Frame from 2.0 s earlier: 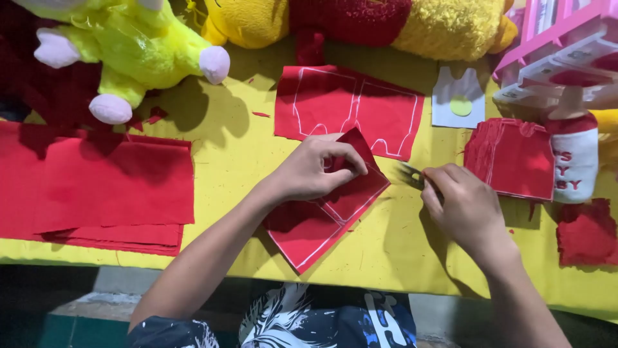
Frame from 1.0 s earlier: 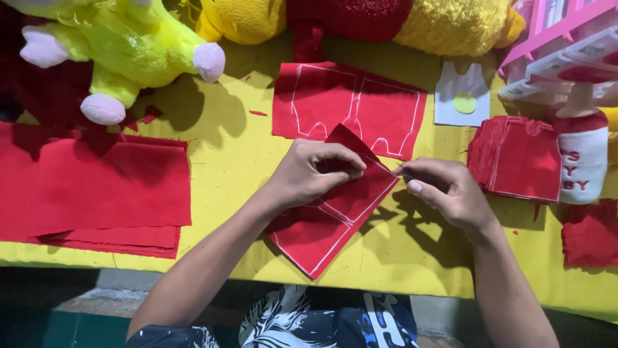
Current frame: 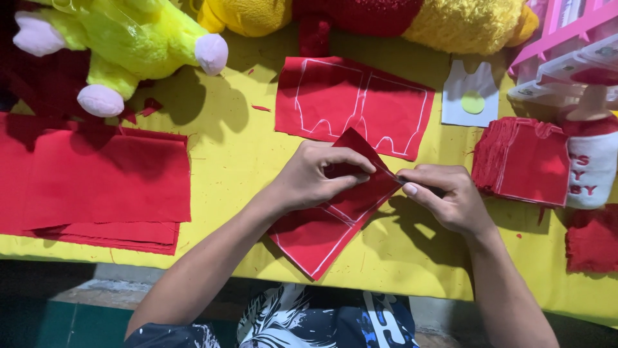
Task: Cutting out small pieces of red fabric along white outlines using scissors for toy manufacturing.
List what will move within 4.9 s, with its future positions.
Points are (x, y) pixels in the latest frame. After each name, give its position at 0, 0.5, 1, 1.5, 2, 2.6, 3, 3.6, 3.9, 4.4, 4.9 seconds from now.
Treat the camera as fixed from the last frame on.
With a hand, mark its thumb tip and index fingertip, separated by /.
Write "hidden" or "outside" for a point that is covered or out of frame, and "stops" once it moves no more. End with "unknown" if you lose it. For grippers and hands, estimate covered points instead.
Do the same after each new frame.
red fabric piece with white outlines: (337, 210) (337, 210) (338, 211) (338, 211) (338, 212) (338, 212) (339, 212) (340, 212) (351, 178) (358, 154) (367, 154)
black thread snips: (419, 186) (419, 187) (418, 186) (418, 187) (418, 186) (419, 186) (419, 187) (421, 183) (431, 177) (435, 180) (450, 174)
left hand: (367, 178)/(374, 171) (368, 178)/(374, 171) (369, 177)/(376, 173) (370, 177)/(375, 172) (370, 179)/(378, 173) (366, 179)/(377, 172) (368, 180)/(378, 172) (369, 177)/(379, 169) (358, 150)/(362, 120) (347, 142)/(318, 73) (356, 156)/(367, 135)
right hand: (405, 187)/(392, 174) (404, 185)/(392, 173) (403, 185)/(391, 174) (406, 184)/(393, 176) (403, 186)/(392, 174) (406, 185)/(394, 175) (405, 185)/(393, 177) (406, 182)/(396, 168) (422, 173)/(407, 163) (405, 181)/(401, 174) (420, 171)/(417, 167)

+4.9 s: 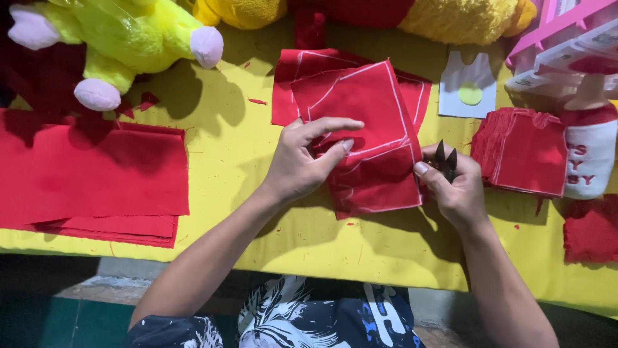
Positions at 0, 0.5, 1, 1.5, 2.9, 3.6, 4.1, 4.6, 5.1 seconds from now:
red fabric piece with white outlines: (362, 145) (359, 154) (345, 190) (352, 192) (366, 233) (312, 208) (321, 183) stops
black thread snips: (445, 164) (447, 163) (420, 196) (432, 249) (425, 190) (384, 183) (413, 145) (418, 142) (404, 147)
left hand: (351, 147)/(360, 125) (336, 156)/(265, 71) (358, 228)/(362, 205) (366, 227)/(364, 211) (337, 269)/(354, 251) (337, 179)/(343, 116) (359, 142)/(356, 125) (345, 140)/(373, 137) (360, 146)/(372, 138)
right hand: (416, 162)/(413, 158) (416, 167)/(408, 160) (393, 203)/(388, 194) (434, 237)/(403, 242) (405, 195)/(400, 170) (363, 202)/(353, 180) (383, 158)/(379, 136) (392, 151)/(388, 126) (398, 149)/(387, 135)

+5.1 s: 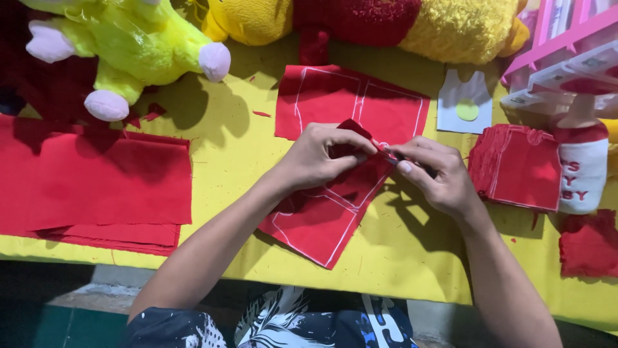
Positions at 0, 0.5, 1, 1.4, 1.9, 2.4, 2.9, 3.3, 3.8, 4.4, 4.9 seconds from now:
black thread snips: (406, 160) (407, 163) (408, 164) (407, 164) (407, 163) (407, 163) (410, 165) (408, 165) (409, 167) (418, 165) (418, 165)
right hand: (400, 162)/(389, 149) (397, 164)/(390, 152) (399, 164)/(389, 155) (398, 163)/(388, 156) (398, 163)/(388, 157) (397, 163)/(389, 157) (400, 162)/(391, 157) (399, 168)/(392, 158) (399, 165)/(389, 160) (408, 161)/(398, 157) (407, 164)/(397, 159)

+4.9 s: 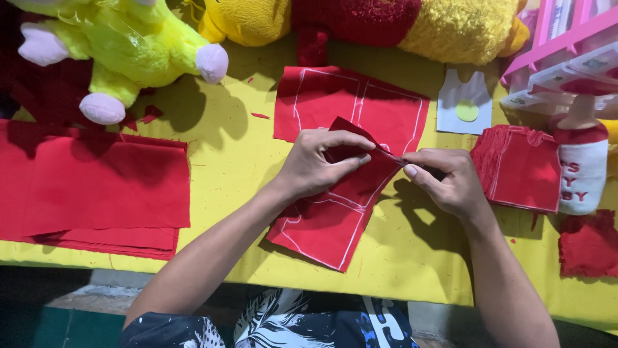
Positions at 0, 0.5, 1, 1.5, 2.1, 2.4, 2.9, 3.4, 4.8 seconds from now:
red fabric piece with white outlines: (333, 198) (333, 198) (333, 198) (333, 197) (334, 198) (333, 198) (333, 198) (333, 198) (344, 225)
black thread snips: (418, 166) (418, 166) (418, 167) (419, 165) (419, 166) (418, 167) (422, 167) (419, 167) (418, 184)
left hand: (370, 158)/(375, 146) (371, 157)/(376, 145) (368, 158)/(375, 146) (369, 157)/(374, 145) (371, 157)/(376, 145) (370, 157)/(375, 145) (371, 157)/(376, 145) (372, 157)/(377, 147) (382, 189)/(384, 177)
right hand: (407, 166)/(397, 161) (407, 165)/(395, 161) (409, 166)/(398, 161) (406, 166)/(398, 160) (407, 165)/(397, 160) (406, 164)/(396, 162) (409, 162)/(400, 158) (406, 166)/(397, 161) (387, 191)/(391, 192)

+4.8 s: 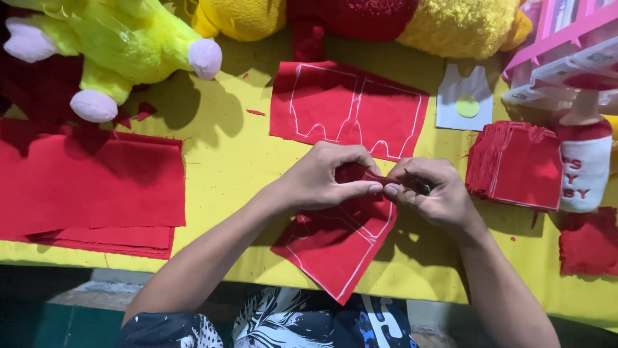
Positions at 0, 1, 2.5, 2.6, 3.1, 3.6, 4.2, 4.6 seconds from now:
right hand: (383, 190)/(388, 190) (395, 188)/(393, 185) (398, 181)/(387, 174) stops

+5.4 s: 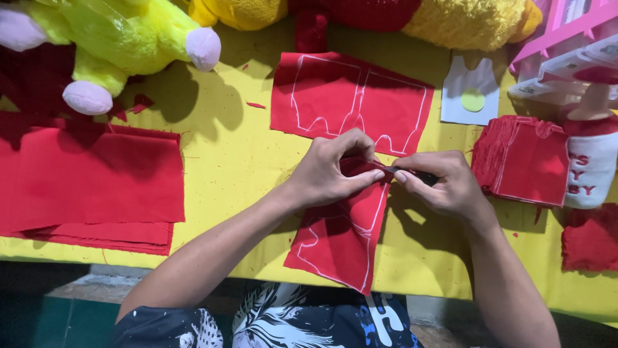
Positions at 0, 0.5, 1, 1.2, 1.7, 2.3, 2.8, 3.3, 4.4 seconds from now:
red fabric piece with white outlines: (343, 217) (343, 218) (343, 219) (343, 218) (343, 218) (346, 217) (343, 205) (340, 204) (335, 199)
left hand: (380, 174)/(375, 160) (380, 174)/(374, 157) (381, 174)/(374, 156) (381, 174)/(373, 156) (382, 173)/(374, 153) (368, 180)/(382, 142) (356, 156)/(377, 127) (354, 149)/(383, 148) (372, 159)/(382, 140)
right hand: (397, 173)/(389, 166) (397, 173)/(387, 167) (396, 172)/(386, 166) (398, 171)/(389, 165) (402, 170)/(388, 163) (403, 173)/(401, 169) (400, 181)/(398, 177) (397, 185)/(397, 183) (412, 170)/(397, 164)

